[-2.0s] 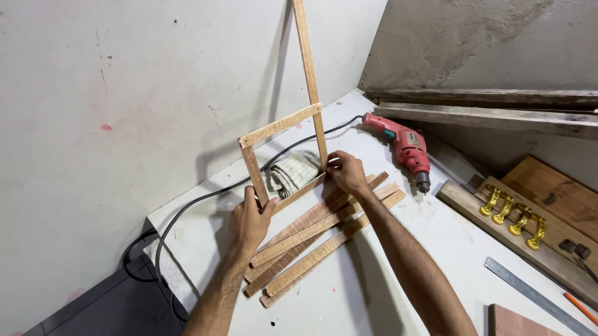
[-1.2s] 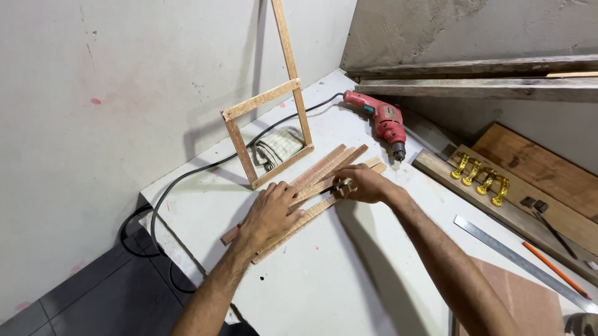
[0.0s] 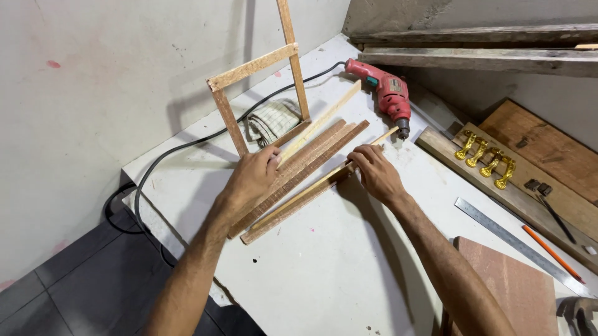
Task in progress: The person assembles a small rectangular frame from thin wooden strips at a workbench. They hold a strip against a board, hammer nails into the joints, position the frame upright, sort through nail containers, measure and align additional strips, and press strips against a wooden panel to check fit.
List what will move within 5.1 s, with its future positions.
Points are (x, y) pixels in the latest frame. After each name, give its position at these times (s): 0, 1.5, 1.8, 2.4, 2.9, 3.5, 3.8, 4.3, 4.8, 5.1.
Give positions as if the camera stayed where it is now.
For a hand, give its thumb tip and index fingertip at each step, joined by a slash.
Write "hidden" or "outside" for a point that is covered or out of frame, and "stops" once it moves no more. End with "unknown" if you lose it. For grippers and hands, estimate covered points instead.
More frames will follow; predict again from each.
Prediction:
reddish square wooden board: (509, 287) (509, 329) (512, 326) (514, 333) (456, 295) (382, 242) (393, 236) (393, 236) (393, 236) hidden
claw hammer with black handle: (579, 315) (579, 315) (579, 315) outside outside (563, 321) (590, 331) (565, 314) outside (388, 211)
long pale wooden strip: (304, 138) (371, 188) (371, 188) (371, 188) (371, 188) (371, 188) (371, 188) (371, 188) hidden hidden
long yellowish wooden strip: (323, 180) (356, 202) (356, 202) (356, 202) (356, 202) (356, 202) (356, 202) (356, 202) hidden hidden
left hand: (276, 159)/(279, 157) outside outside outside outside/(506, 332) (436, 305)/(432, 283) (495, 322)/(498, 308) (520, 300)/(531, 284) outside outside
right hand: (360, 165)/(351, 157) (546, 335)/outside outside outside outside (545, 329)/(552, 317) (566, 330)/(572, 311) (546, 322)/(552, 300) outside outside

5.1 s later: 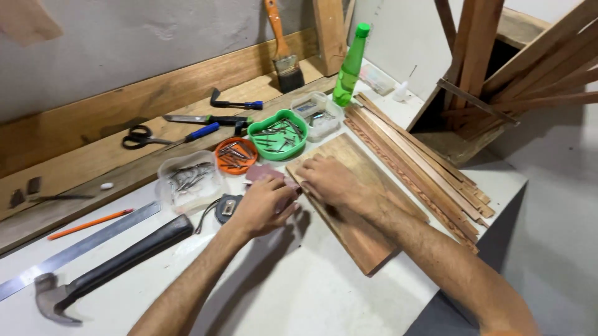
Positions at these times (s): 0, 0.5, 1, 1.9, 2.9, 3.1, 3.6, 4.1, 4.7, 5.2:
long pinkish wooden slat: hidden hidden hidden (406, 121) (428, 135) (426, 131) (422, 137) (421, 136) hidden hidden
left hand: (297, 208)/(291, 200) (393, 168)/(396, 146) (404, 165)/(395, 148) (405, 164)/(405, 135) (410, 169)/(404, 149) (409, 172)/(406, 151) (409, 175)/(405, 154) (428, 175)/(421, 157) (415, 159)/(405, 149) (389, 141)/(384, 126)
right hand: (303, 185)/(299, 174) (402, 159)/(420, 139) (413, 159)/(416, 145) (422, 148)/(415, 147) (437, 140)/(432, 135) (435, 136)/(431, 127) (432, 152)/(432, 145) (430, 157)/(435, 155) (426, 155)/(431, 153) (399, 123)/(398, 125)

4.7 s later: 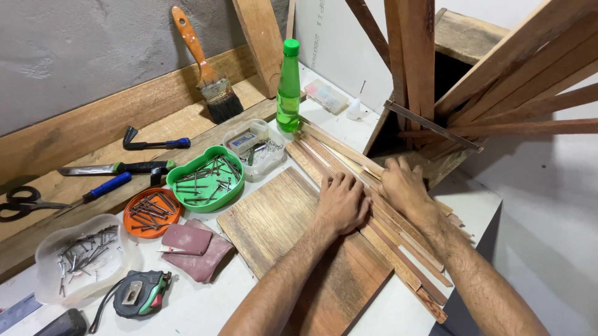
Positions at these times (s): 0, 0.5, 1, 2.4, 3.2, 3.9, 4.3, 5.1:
short wooden strip: hidden hidden hidden (196, 204) outside outside outside outside
small folded maroon sandpaper: (186, 239) (186, 239) (186, 239) (186, 239) (174, 261) (117, 283) outside outside
left hand: (368, 198)/(357, 185) (337, 178)/(330, 161) (336, 180)/(329, 168) (187, 239)/(191, 236) outside outside outside outside
right hand: (383, 188)/(388, 185) (347, 155)/(348, 156) (353, 160)/(340, 148) (203, 199)/(201, 158) (170, 259)/(180, 240) (119, 290)/(118, 267) outside outside

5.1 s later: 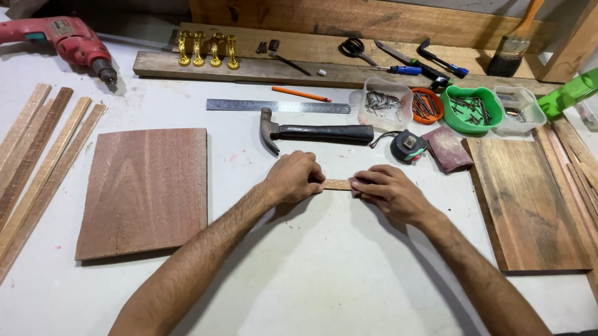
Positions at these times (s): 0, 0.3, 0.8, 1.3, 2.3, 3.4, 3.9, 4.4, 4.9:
short wooden strip: (338, 185) (333, 184) (341, 185) (341, 185) (340, 184) (324, 182) (334, 184) stops
small folded maroon sandpaper: (357, 187) (344, 185) (360, 188) (363, 186) (354, 184) (329, 180) (297, 183) (310, 182) (312, 184)
left hand: (322, 191)/(317, 182) (323, 192)/(318, 183) (322, 191)/(318, 183) (323, 192)/(317, 183) (323, 191)/(318, 183) (317, 189)/(312, 177) (293, 186)/(286, 182) (290, 187)/(286, 182) (287, 183)/(286, 182)
right hand: (362, 201)/(350, 185) (350, 198)/(339, 185) (367, 201)/(355, 190) (371, 199)/(360, 191) (360, 195)/(350, 187) (335, 195)/(326, 182) (305, 195)/(295, 185) (317, 196)/(306, 186) (320, 197)/(309, 189)

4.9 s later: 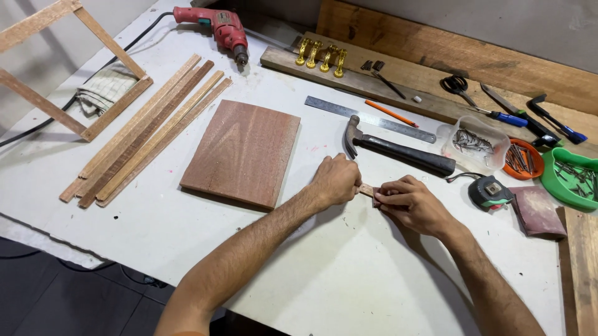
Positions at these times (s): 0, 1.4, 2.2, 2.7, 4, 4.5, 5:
short wooden strip: (397, 203) (393, 229) (359, 217) (354, 219) (354, 220) (354, 218) (359, 211)
small folded maroon sandpaper: (377, 197) (377, 199) (382, 179) (376, 185) stops
left hand: (355, 187)/(354, 187) (357, 185)/(359, 182) (373, 212)/(365, 190) (369, 211)/(364, 192) (370, 209)/(364, 192) (370, 213)/(364, 195) (372, 206)/(365, 187)
right hand: (381, 210)/(373, 199) (380, 212)/(374, 202) (383, 187)/(383, 178) (376, 191)/(375, 183) (374, 191)/(375, 185) (377, 194)/(378, 189) (377, 188)/(378, 185)

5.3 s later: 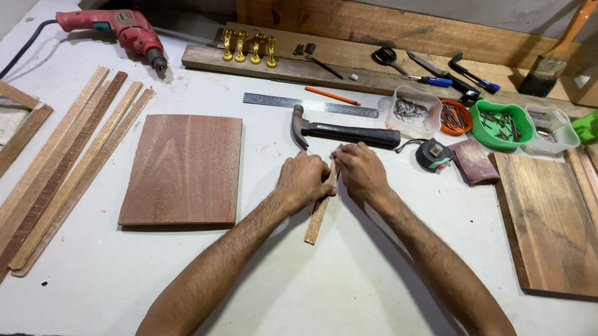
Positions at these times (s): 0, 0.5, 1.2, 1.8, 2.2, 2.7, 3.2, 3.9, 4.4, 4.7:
short wooden strip: (321, 202) (321, 204) (322, 200) (343, 187) (324, 175) (323, 174) (309, 170) (308, 168) (326, 178) (320, 173)
small folded maroon sandpaper: (337, 154) (331, 166) (336, 157) (358, 189) (320, 171) (332, 182) (295, 160) (293, 157) (345, 193) (321, 176)
left hand: (333, 193)/(325, 177) (334, 191)/(326, 177) (334, 194)/(323, 183) (322, 170)/(324, 163) (305, 165)/(302, 161) (303, 166)/(299, 162) (288, 142)/(290, 135) (293, 134)/(287, 138) (295, 138)/(290, 147) (294, 139)/(292, 146)
right hand: (337, 162)/(337, 158) (335, 167)/(334, 162) (336, 157)/(335, 154) (362, 195)/(356, 182) (323, 184)/(318, 172) (337, 195)/(331, 185) (302, 168)/(296, 156) (300, 166)/(295, 158) (351, 205)/(345, 193) (324, 185)/(320, 174)

